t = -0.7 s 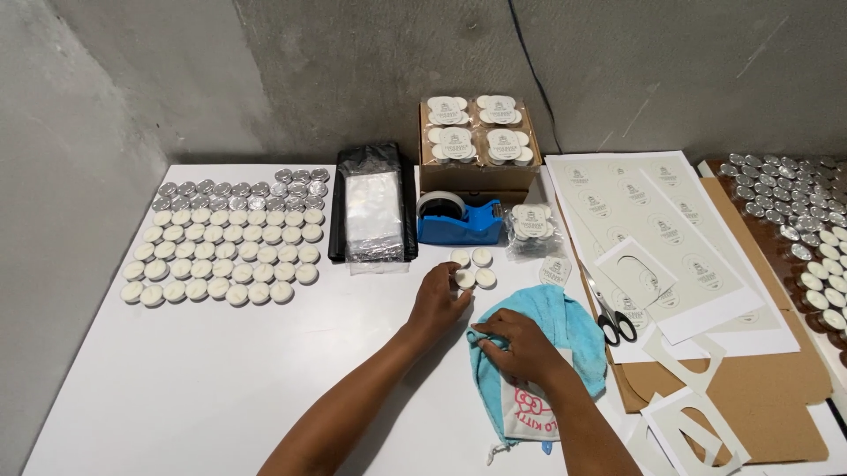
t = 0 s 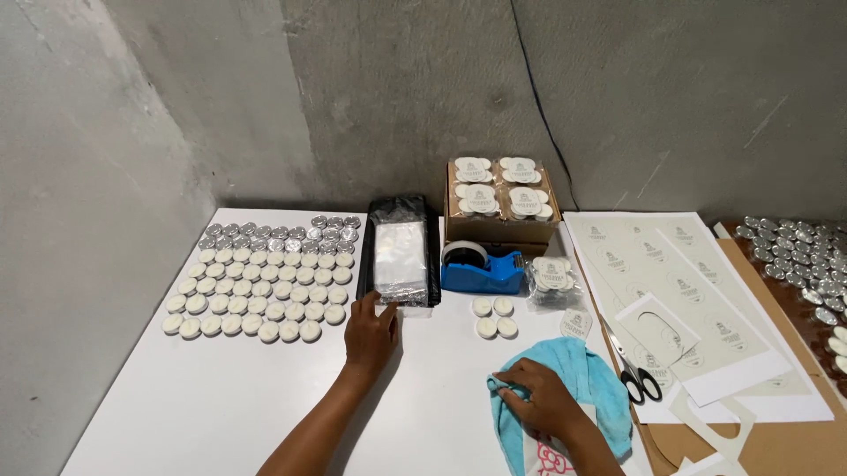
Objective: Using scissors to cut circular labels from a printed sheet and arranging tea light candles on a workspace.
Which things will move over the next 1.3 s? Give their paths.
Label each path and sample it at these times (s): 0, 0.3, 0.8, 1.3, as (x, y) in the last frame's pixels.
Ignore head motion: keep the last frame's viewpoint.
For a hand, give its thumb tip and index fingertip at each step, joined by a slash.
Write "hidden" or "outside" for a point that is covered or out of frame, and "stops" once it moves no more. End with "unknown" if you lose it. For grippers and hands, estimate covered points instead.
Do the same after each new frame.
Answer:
clear plastic bag: (401, 268) (399, 265) (400, 268) (404, 324)
left hand: (391, 315)/(394, 302) (394, 301)/(393, 278) (380, 305)/(388, 301) (390, 341)/(399, 328)

